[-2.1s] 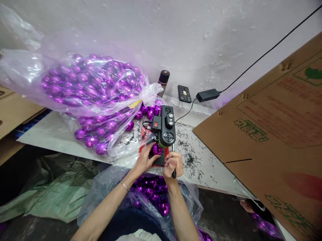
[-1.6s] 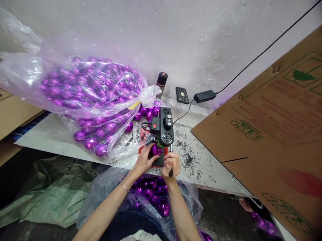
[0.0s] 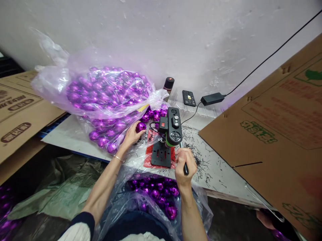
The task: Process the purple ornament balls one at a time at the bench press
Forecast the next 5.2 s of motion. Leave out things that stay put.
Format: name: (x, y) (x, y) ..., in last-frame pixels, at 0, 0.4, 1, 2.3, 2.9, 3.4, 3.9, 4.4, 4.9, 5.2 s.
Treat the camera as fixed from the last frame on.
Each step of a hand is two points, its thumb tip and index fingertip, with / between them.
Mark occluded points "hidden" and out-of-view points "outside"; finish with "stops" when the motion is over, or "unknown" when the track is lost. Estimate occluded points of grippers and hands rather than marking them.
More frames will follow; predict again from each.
purple ornament ball: (141, 127) (149, 146) (163, 149) (164, 151) (162, 154) hidden hidden hidden hidden hidden
purple ornament ball: hidden (133, 129) (133, 129) (133, 129) (133, 129) (132, 129) (136, 123) (149, 145) (155, 146) (161, 148)
black-handled press lever: (186, 169) (191, 163) (189, 166) (180, 171) (192, 163) (186, 168) (184, 168) (184, 168) (191, 163) (190, 165)
left hand: (145, 130)/(141, 122) (147, 144)/(149, 146) (165, 155)/(161, 144) (167, 157)/(163, 144) (164, 161)/(160, 147) (135, 137)/(138, 131) (139, 127)/(135, 121) (145, 141)/(148, 143) (157, 148)/(153, 141) (163, 154)/(158, 143)
right hand: (182, 153)/(176, 163) (187, 146)/(180, 159) (185, 149)/(178, 160) (179, 160)/(171, 163) (187, 146)/(180, 159) (183, 152)/(176, 162) (182, 153)/(175, 163) (182, 153)/(175, 162) (186, 146)/(179, 158) (186, 148)/(179, 159)

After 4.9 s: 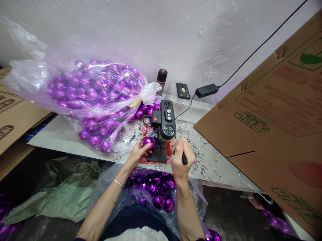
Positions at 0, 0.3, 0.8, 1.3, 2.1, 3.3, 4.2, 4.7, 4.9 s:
purple ornament ball: (149, 143) (155, 144) (159, 146) (159, 147) (156, 153) (136, 199) stops
purple ornament ball: hidden hidden hidden hidden hidden (136, 136) (157, 146) stops
black-handled press lever: (184, 158) (184, 160) (182, 162) (175, 166) (184, 160) (178, 164) (183, 160) (179, 165) (176, 166)
left hand: (151, 144)/(148, 138) (159, 149)/(153, 139) (162, 152)/(158, 140) (161, 152)/(158, 140) (159, 162)/(156, 148) (140, 138)/(134, 127) (160, 150)/(158, 140) stops
right hand: (179, 141)/(172, 154) (179, 143)/(172, 154) (179, 145)/(171, 155) (174, 155)/(166, 159) (179, 145)/(173, 157) (176, 149)/(168, 158) (179, 143)/(172, 153) (176, 149)/(169, 158) (174, 153)/(166, 158)

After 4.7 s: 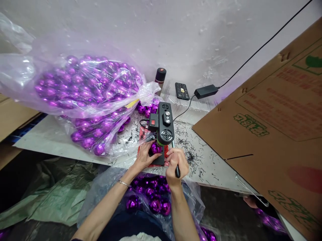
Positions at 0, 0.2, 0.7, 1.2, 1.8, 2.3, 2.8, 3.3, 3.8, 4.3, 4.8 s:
purple ornament ball: hidden hidden hidden hidden hidden (127, 117) (133, 122) (145, 142) (155, 146) (156, 148) (157, 149)
black-handled press lever: (177, 171) (174, 171) (174, 172) (173, 172) (184, 166) (177, 170) (178, 170) (184, 164) (184, 166) (181, 169) (173, 171)
left hand: (160, 153)/(155, 142) (160, 153)/(155, 142) (160, 154)/(156, 142) (160, 154)/(155, 142) (160, 155)/(156, 143) (129, 122)/(129, 114) (136, 127)/(133, 116) (148, 145)/(146, 138) (157, 151)/(153, 140) (158, 154)/(155, 142) (158, 155)/(156, 142)
right hand: (175, 154)/(167, 163) (172, 157)/(164, 163) (172, 160)/(164, 164) (172, 160)/(164, 164) (178, 150)/(169, 159) (174, 154)/(167, 164) (176, 154)/(167, 162) (179, 146)/(172, 159) (179, 148)/(171, 161) (176, 151)/(168, 160) (172, 160)/(163, 163)

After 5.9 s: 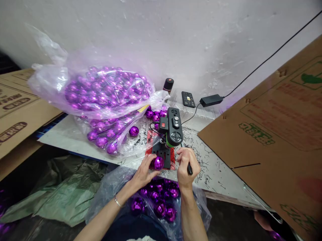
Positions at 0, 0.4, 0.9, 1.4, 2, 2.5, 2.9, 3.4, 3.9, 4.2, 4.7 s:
purple ornament ball: (134, 132) (134, 131) (143, 144) (162, 151) (163, 151) (163, 152) (163, 151) (163, 151) (159, 170) hidden hidden
purple ornament ball: hidden hidden hidden hidden hidden hidden hidden hidden hidden (139, 120) (147, 140)
black-handled press lever: (189, 168) (185, 170) (193, 163) (192, 165) (189, 167) (181, 173) (180, 173) (176, 171) (187, 170) (184, 171) (191, 166)
left hand: (160, 174)/(157, 157) (137, 131)/(132, 125) (147, 148)/(144, 138) (164, 159)/(160, 146) (165, 158)/(162, 145) (166, 158)/(162, 146) (165, 159)/(162, 146) (166, 157)/(162, 146) (154, 156)/(148, 140) (140, 126)/(143, 120) (150, 144)/(146, 135)
right hand: (186, 151)/(178, 162) (182, 154)/(175, 164) (187, 147)/(180, 161) (188, 148)/(180, 161) (186, 151)/(178, 161) (180, 161)/(171, 165) (179, 161)/(171, 166) (177, 162)/(170, 166) (183, 154)/(176, 161) (181, 156)/(174, 164) (186, 149)/(180, 163)

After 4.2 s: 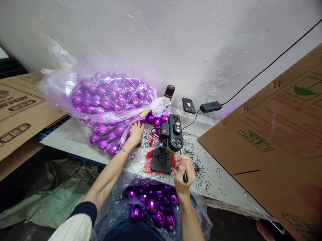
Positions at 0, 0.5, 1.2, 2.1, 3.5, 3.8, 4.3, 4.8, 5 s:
purple ornament ball: (140, 124) (148, 144) (162, 155) (162, 154) (163, 156) (164, 157) (164, 157) (161, 161) (159, 174)
black-handled press lever: (185, 176) (192, 170) (191, 173) (192, 171) (182, 178) (181, 178) (178, 178) (191, 172) (188, 174)
left hand: (141, 130)/(144, 124) (151, 148)/(147, 139) (162, 163)/(159, 148) (164, 159)/(162, 148) (164, 163)/(163, 150) (164, 163)/(163, 150) (165, 163)/(162, 150) (162, 168)/(159, 156) (161, 180)/(158, 158)
right hand: (183, 160)/(176, 169) (188, 154)/(181, 167) (187, 156)/(180, 168) (188, 155)/(181, 166) (181, 165)/(172, 169) (180, 166)/(172, 170) (177, 167)/(170, 169) (188, 156)/(180, 166) (185, 159)/(177, 167)

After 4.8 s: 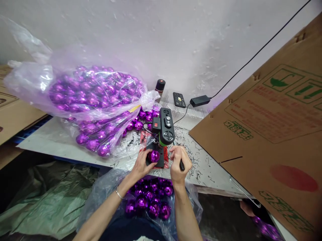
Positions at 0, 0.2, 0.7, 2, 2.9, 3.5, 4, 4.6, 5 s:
purple ornament ball: (154, 156) (152, 170) hidden hidden hidden hidden hidden hidden hidden
purple ornament ball: hidden hidden (139, 123) (156, 151) (156, 152) (156, 152) (156, 152) hidden hidden
black-handled press lever: (182, 165) (179, 166) (177, 167) (176, 168) (173, 171) (172, 170) (182, 163) (176, 167) (177, 167)
left hand: (155, 163)/(152, 151) (155, 174)/(151, 154) (140, 128)/(142, 122) (158, 157)/(154, 146) (158, 157)/(154, 146) (158, 157)/(154, 147) (158, 158)/(155, 147) (133, 130)/(136, 123) (138, 131)/(135, 122)
right hand: (179, 149)/(171, 160) (176, 152)/(168, 161) (175, 153)/(168, 162) (174, 154)/(167, 162) (171, 160)/(164, 163) (171, 160)/(164, 163) (178, 149)/(171, 160) (175, 153)/(167, 162) (175, 153)/(167, 162)

